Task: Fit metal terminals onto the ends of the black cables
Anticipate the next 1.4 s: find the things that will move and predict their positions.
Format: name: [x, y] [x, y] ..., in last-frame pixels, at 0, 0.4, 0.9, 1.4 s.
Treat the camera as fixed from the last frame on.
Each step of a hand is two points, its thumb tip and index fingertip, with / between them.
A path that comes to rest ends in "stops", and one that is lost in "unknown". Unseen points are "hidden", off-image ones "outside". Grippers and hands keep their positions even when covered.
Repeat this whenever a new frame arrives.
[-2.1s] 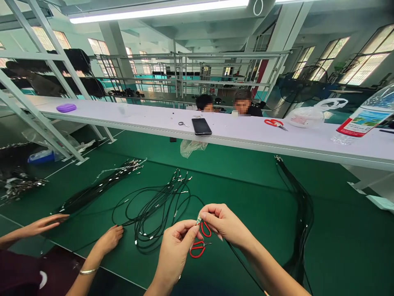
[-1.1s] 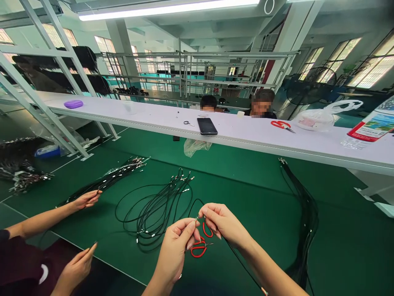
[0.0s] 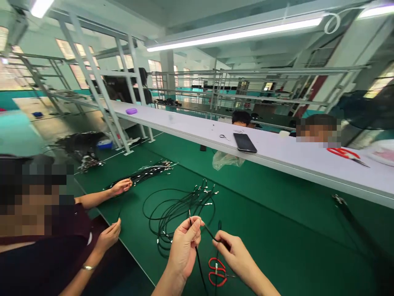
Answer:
black cable with metal terminals: [211, 238] [199, 238] [189, 238] [185, 242]
left hand: [198, 220]/[200, 219] [178, 224]/[182, 227] [176, 226]/[179, 231] [177, 230]/[182, 238]
right hand: [216, 239]/[220, 246] [189, 208]/[187, 213] [174, 211]/[180, 218] [175, 217]/[180, 225]

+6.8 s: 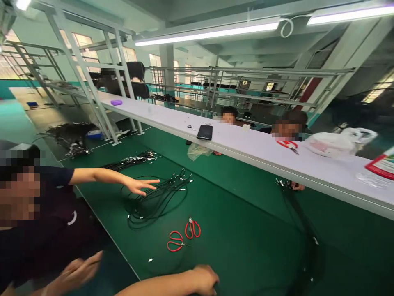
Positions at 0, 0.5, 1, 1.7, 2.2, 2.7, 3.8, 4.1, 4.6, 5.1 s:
black cable with metal terminals: [179, 265] [195, 246] [199, 258] [179, 220] [177, 238] [173, 239] [169, 237] [169, 238] [169, 242] [183, 240]

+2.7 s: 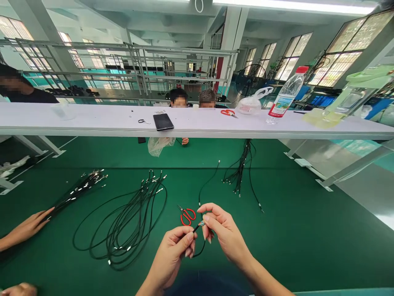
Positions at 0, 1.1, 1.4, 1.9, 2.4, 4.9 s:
black cable with metal terminals: [202, 245] [196, 247] [196, 248] [198, 251] [212, 238] [218, 219]
left hand: [195, 233]/[197, 238] [197, 232]/[200, 239] [197, 231]/[198, 237] [197, 231]/[194, 240] [176, 227]/[178, 237] [193, 224]/[195, 218]
right hand: [205, 215]/[199, 214] [198, 219]/[203, 231] [198, 219]/[205, 233] [194, 225]/[202, 241] [206, 218]/[209, 221] [220, 190]/[222, 199]

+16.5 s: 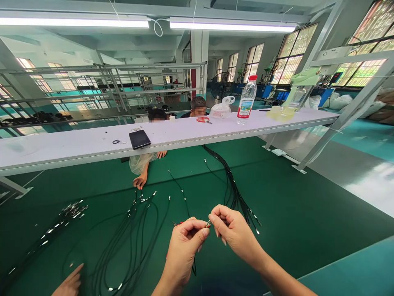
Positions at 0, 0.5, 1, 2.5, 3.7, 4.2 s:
black cable with metal terminals: [194, 259] [194, 264] [194, 258] [193, 248] [203, 223] [207, 228]
left hand: [210, 228]/[210, 228] [212, 228]/[207, 234] [207, 229]/[208, 227] [191, 230]/[196, 220] unknown
right hand: [209, 215]/[215, 226] [209, 220]/[214, 233] [210, 218]/[214, 229] [213, 226]/[210, 223] [202, 212]/[200, 215] [205, 203]/[204, 207]

